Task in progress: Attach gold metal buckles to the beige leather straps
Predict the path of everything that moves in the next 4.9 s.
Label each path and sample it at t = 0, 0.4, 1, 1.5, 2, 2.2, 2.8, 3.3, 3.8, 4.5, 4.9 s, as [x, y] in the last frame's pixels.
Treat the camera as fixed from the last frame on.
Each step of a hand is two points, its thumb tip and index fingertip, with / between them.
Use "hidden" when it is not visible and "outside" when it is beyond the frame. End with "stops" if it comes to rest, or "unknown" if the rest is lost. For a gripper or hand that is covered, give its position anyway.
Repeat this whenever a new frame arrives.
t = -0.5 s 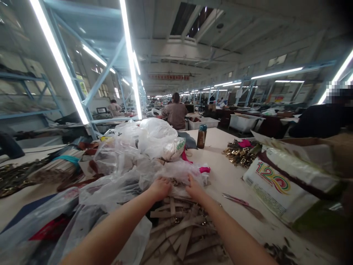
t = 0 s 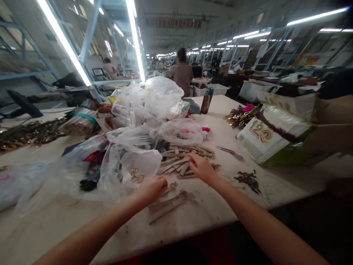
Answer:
beige leather strap with gold buckle: hidden hidden hidden hidden [193, 169] [198, 180] [192, 211] [184, 213] [184, 214] [187, 218] [184, 218]
left hand: [166, 183]/[165, 186] [174, 195]/[171, 197] [168, 186]/[165, 188] [171, 178]/[170, 181] [196, 165]/[197, 167] [188, 181]/[189, 184] [192, 216]/[194, 209] [186, 216]/[188, 213] [186, 220]/[187, 216] [187, 225]/[189, 217] [185, 226]/[184, 221]
right hand: [191, 162]/[187, 154] [198, 192]/[195, 194] [193, 194]/[191, 191] [193, 192]/[190, 197] [204, 184]/[200, 181] [219, 182]/[209, 180] [196, 202]/[196, 204] [188, 202]/[189, 206] [190, 212]/[189, 207] [196, 215]/[196, 213] [196, 216]/[194, 211]

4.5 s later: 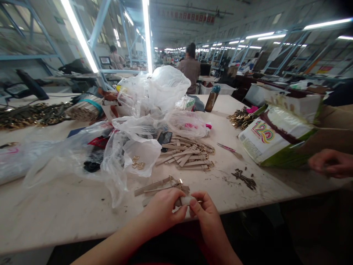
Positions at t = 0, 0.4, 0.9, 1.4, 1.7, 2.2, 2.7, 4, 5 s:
beige leather strap with gold buckle: [183, 201] [181, 201] [181, 202] [179, 217] [180, 219] [178, 220] [159, 183] hidden hidden
beige leather strap with gold buckle: hidden hidden hidden hidden hidden hidden hidden [194, 186] [177, 233]
left hand: [182, 207]/[185, 201] [181, 207]/[180, 204] [173, 208]/[177, 203] [182, 222]/[182, 218] [183, 228]/[180, 222] [185, 233]/[177, 221] [164, 188]/[162, 180] [194, 194]/[194, 185] [177, 241]/[179, 237]
right hand: [192, 199]/[192, 198] [192, 200]/[190, 196] [192, 199]/[189, 198] [182, 216]/[183, 217] [183, 215]/[184, 221] [179, 222]/[182, 220] [222, 195]/[219, 195] [202, 193]/[199, 182] [185, 226]/[189, 242]

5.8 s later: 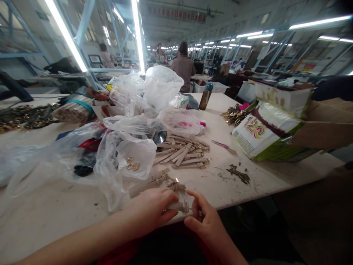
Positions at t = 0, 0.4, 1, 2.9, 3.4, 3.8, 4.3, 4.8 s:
beige leather strap with gold buckle: [176, 207] [175, 205] [168, 221] [173, 178] [157, 175] hidden hidden hidden
beige leather strap with gold buckle: hidden hidden hidden hidden hidden [168, 150] [178, 196] [167, 232]
left hand: [175, 212]/[176, 206] [179, 217]/[178, 198] [169, 229]/[166, 222] [173, 184]/[175, 175] [163, 170]/[167, 166] [168, 149]/[166, 148] [177, 204]/[179, 191] [168, 241]/[163, 236]
right hand: [182, 214]/[184, 196] [188, 202]/[181, 200] [171, 217]/[173, 221] unknown

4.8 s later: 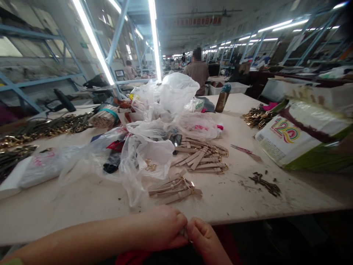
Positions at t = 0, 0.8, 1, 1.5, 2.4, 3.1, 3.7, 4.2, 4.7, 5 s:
beige leather strap with gold buckle: [183, 233] [185, 229] [186, 226] [184, 217] [189, 221] [177, 179] hidden hidden hidden hidden
bunch of buckled beige straps: [174, 191] [174, 191] [174, 191] [174, 191] [174, 191] [174, 191] [174, 191] [180, 185] stops
left hand: [184, 242]/[179, 236] [182, 237]/[173, 233] [178, 233]/[181, 234] [180, 224]/[176, 225] [191, 229]/[188, 220] [178, 183]/[178, 178] [175, 183]/[176, 179] [180, 193]/[178, 175] [165, 202]/[169, 183] [163, 193]/[167, 187]
right hand: [188, 226]/[194, 240] [194, 221]/[199, 241] [197, 219]/[200, 244] [201, 218]/[196, 217] [189, 216]/[189, 219] [212, 174]/[216, 171] [209, 140]/[206, 139] [210, 189]/[208, 185] [192, 192]/[191, 181] [196, 191]/[197, 181]

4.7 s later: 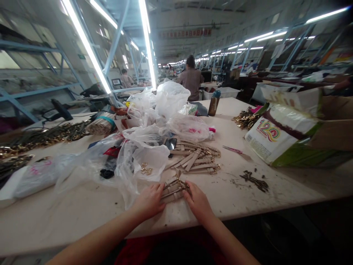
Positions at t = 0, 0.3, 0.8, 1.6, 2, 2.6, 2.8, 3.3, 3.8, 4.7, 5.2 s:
bunch of buckled beige straps: [172, 190] [173, 188] [176, 182] [182, 172] [192, 175] [189, 165] [193, 156] [220, 130] [228, 137] [226, 141] [226, 141]
pink-handled thread snips: [237, 152] [237, 152] [237, 152] [237, 152] [237, 152] [237, 152] [237, 152] [239, 143] [242, 151] stops
beige leather strap with gold buckle: hidden hidden hidden hidden hidden hidden hidden hidden hidden [200, 160] [193, 174]
left hand: [160, 204]/[164, 185] [159, 195]/[162, 189] unknown
right hand: [185, 192]/[186, 183] [190, 192]/[190, 182] [196, 190]/[193, 184] [203, 187]/[197, 183] [187, 179]/[189, 169] [216, 166]/[213, 160] [230, 156]/[229, 151] [238, 146]/[239, 146] [243, 148]/[245, 148] [207, 185]/[201, 181] [195, 176]/[198, 174]

